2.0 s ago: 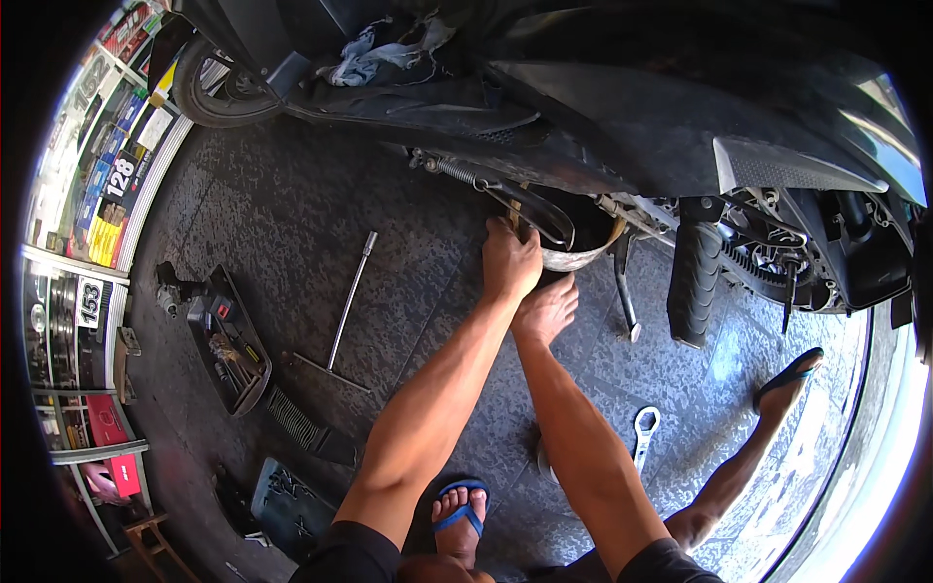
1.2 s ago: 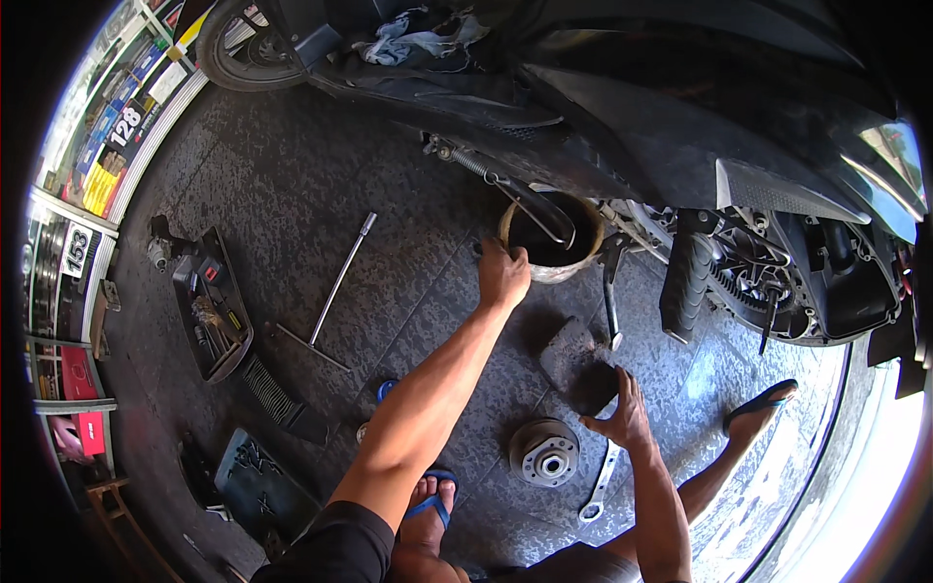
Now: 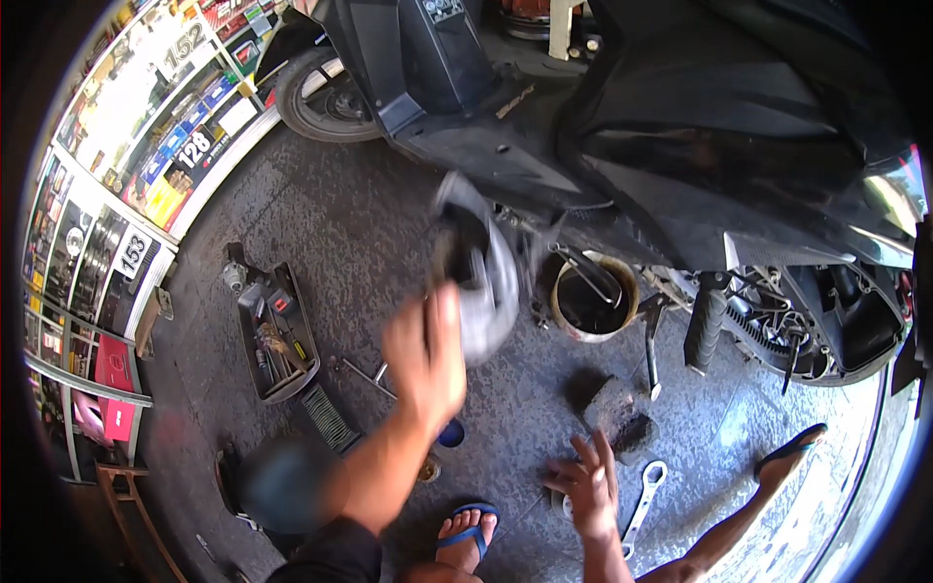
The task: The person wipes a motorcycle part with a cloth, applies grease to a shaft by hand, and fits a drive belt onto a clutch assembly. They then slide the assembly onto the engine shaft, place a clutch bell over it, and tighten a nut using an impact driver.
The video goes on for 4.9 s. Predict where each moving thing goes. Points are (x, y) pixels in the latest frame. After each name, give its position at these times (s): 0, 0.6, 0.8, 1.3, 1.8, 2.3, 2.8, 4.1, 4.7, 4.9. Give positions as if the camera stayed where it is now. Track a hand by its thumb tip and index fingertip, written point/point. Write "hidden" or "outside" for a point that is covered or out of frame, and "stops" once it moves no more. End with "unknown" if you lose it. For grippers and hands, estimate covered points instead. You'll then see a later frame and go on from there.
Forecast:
dirty blue-grey cloth: (475, 270) (466, 437) (498, 439) hidden hidden hidden hidden hidden hidden (458, 110)
flat double-ended ring wrench: (641, 509) (641, 509) (641, 509) (641, 509) (641, 506) (636, 523) (612, 527) (630, 507) (607, 529) (605, 532)
left hand: (449, 295)/(443, 303) (435, 415)/(459, 421) (503, 442)/(494, 414) (468, 94)/(393, 85) (511, 468)/(500, 479) (602, 512)/(586, 510) (568, 534)/(570, 519) (577, 517)/(606, 477) (578, 523)/(611, 486) (576, 525)/(614, 489)
right hand: (600, 468)/(588, 438) (465, 462)/(464, 437) (507, 460)/(509, 450) (644, 505)/(657, 500) (635, 503)/(645, 503) (654, 508)/(636, 506) (624, 534)/(638, 529) (599, 504)/(609, 506) (589, 516)/(597, 520) (590, 514)/(592, 523)

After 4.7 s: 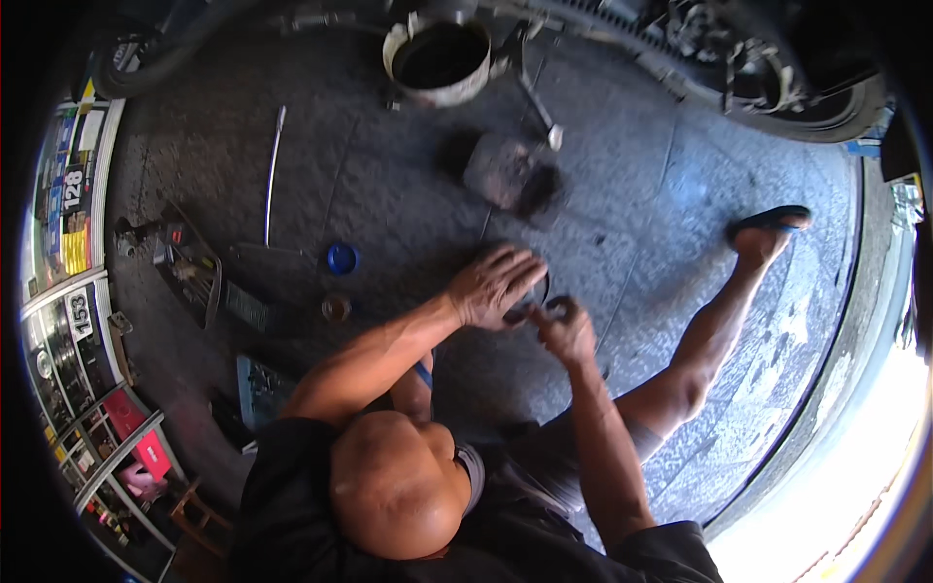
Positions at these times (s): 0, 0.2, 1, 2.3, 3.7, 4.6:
flat double-ended ring wrench: (561, 321) (560, 332) (559, 329) (555, 328) (564, 338) (545, 309)
round metal clutch pulley assembly: (516, 289) (519, 288) (514, 276) (511, 281) (506, 283) (501, 264)
left hand: (524, 319)/(543, 266) (522, 322)/(548, 269) (439, 175)/(435, 176) (505, 249)/(498, 240) (558, 268)/(534, 262) (520, 219)/(502, 241)
right hand: (531, 307)/(548, 311) (531, 305)/(543, 315) (531, 298)/(545, 324) (530, 309)/(539, 327) (522, 306)/(535, 316) (545, 297)/(529, 299)

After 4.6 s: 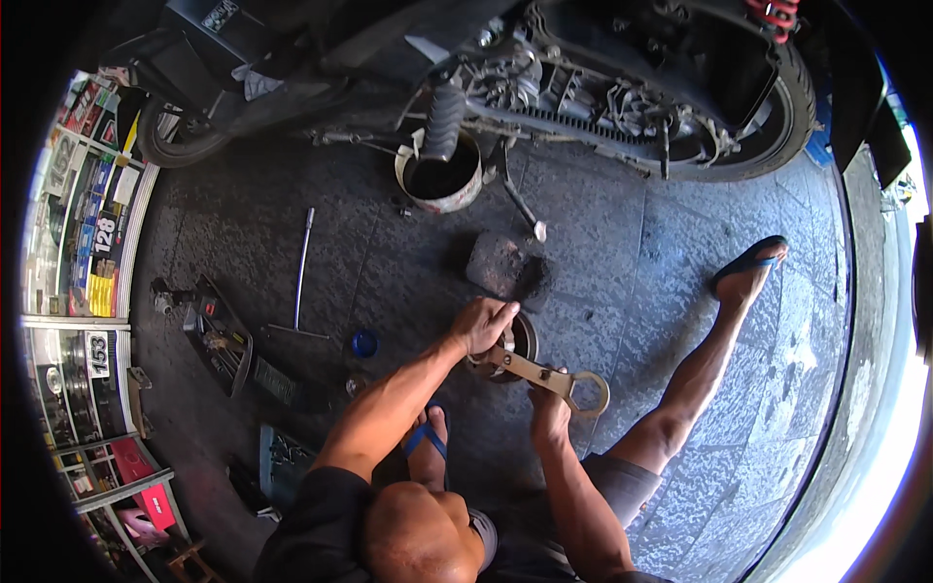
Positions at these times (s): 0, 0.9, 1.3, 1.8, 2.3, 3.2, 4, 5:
flat double-ended ring wrench: (539, 375) (509, 324) (524, 323) (504, 346) (536, 331) (507, 359) (525, 368) (515, 376)
round metal clutch pulley assembly: (506, 348) (535, 397) (548, 396) (547, 416) (561, 404) (531, 428) (539, 432) (526, 439)
left hand: (515, 304)/(503, 326) (490, 332)/(518, 366) (505, 321)/(533, 362) (537, 342)/(549, 366) (511, 333)/(546, 370) (560, 361)/(574, 365) (518, 362)/(545, 390) (519, 362)/(549, 375)
right hand: (545, 371)/(532, 375) (564, 360)/(527, 355) (580, 350)/(551, 358) (531, 389)/(542, 375) (582, 363)/(553, 375) (499, 388)/(525, 368) (503, 410)/(523, 392) (495, 403)/(516, 385)

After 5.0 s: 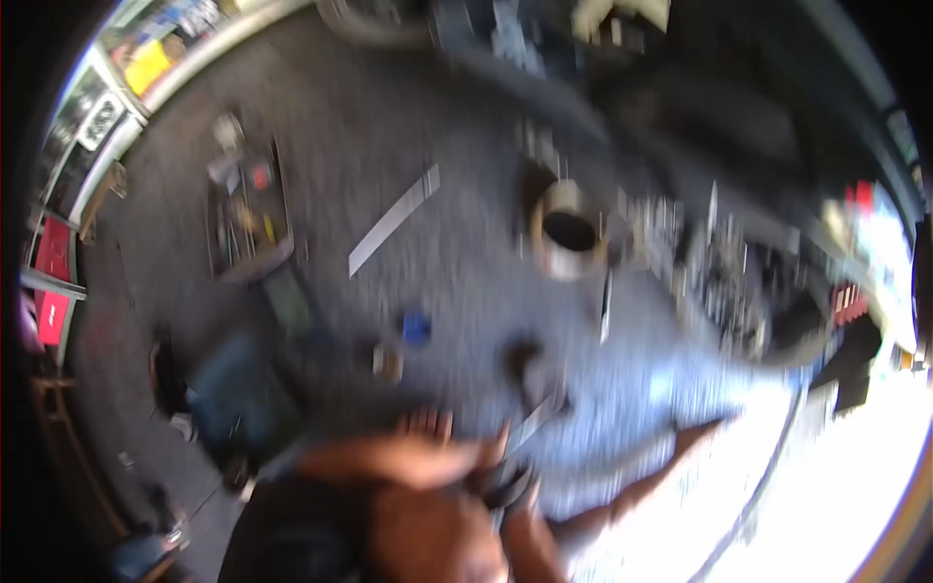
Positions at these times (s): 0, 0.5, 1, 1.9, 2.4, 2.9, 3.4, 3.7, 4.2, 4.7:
flat double-ended ring wrench: (525, 430) (782, 543) (757, 542) (547, 414) (555, 402) (488, 356) (429, 366) (441, 360) (272, 310) (234, 261)
round metal clutch pulley assembly: (501, 484) (677, 560) (677, 564) (520, 478) (507, 430) stops
dark worn wooden block: (544, 382) (544, 382) (544, 382) (544, 382) (544, 382) (544, 382) (603, 355) (546, 331) stops
left hand: (544, 422)/(546, 441) (760, 538)/(700, 528) (743, 548)/(720, 512) (552, 426)/(521, 454) (541, 426)/(521, 421) (485, 389)/(473, 389) (438, 397)/(424, 400) (448, 394)/(436, 398) (292, 319)/(293, 335) (232, 267)/(218, 269)
right hand: (493, 443)/(515, 436) (633, 493)/(653, 490) (639, 485)/(653, 480) (553, 453)/(523, 441) (579, 460)/(558, 457) (596, 368)/(630, 378) (593, 374)/(625, 375) (549, 370)/(581, 323) (585, 413)/(598, 398) (561, 460)/(573, 451)

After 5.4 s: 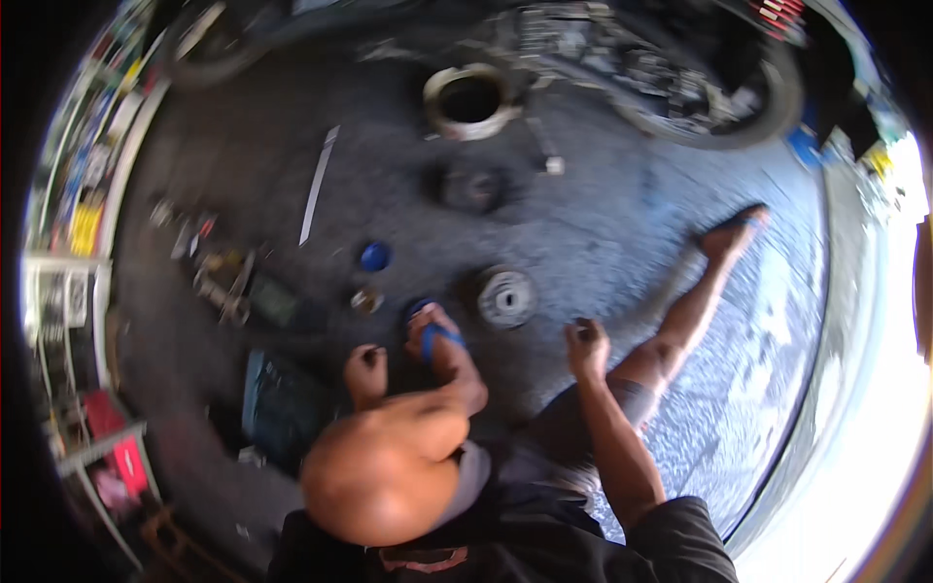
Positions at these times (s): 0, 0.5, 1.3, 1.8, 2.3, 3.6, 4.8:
round metal clutch pulley assembly: (504, 296) (504, 296) (504, 296) (504, 296) (504, 296) (504, 296) (526, 285)
small open grease jar: (366, 300) (366, 300) (381, 294) (399, 282) (429, 277) (568, 248) (568, 248)
left hand: (376, 347)/(372, 346) (395, 342)/(388, 341) (401, 298)/(362, 288) (417, 294)/(382, 272) (438, 292)/(414, 266) (530, 282)/(522, 256) (497, 228)/(533, 247)
right hand: (570, 327)/(577, 319) (572, 319)/(577, 313) (508, 329)/(505, 310) (440, 315)/(419, 281) (447, 318)/(435, 296) (609, 272)/(604, 256) (593, 335)/(577, 301)

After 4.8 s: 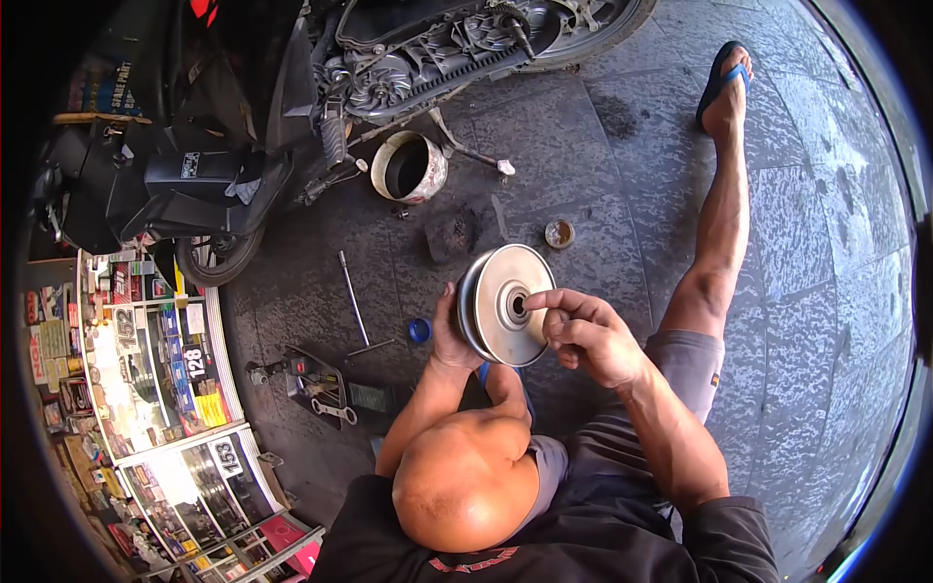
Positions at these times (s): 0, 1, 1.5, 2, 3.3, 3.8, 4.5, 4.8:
round metal clutch pulley assembly: (506, 305) (505, 325) (519, 314) (536, 291) (535, 278) stops
left hand: (439, 280)/(495, 267) (440, 299)/(495, 281) (457, 290)/(506, 274) (488, 269)/(526, 253) (556, 270)/(520, 248) (507, 383)/(506, 387) (531, 429)/(531, 433) (498, 397)/(496, 398)
right hand: (556, 331)/(529, 304) (548, 348)/(525, 325) (570, 345)/(538, 320) (572, 319)/(555, 286) (880, 376)/(886, 311) (587, 95)/(566, 56) (529, 39)/(526, 16) (520, 28)/(527, 16)

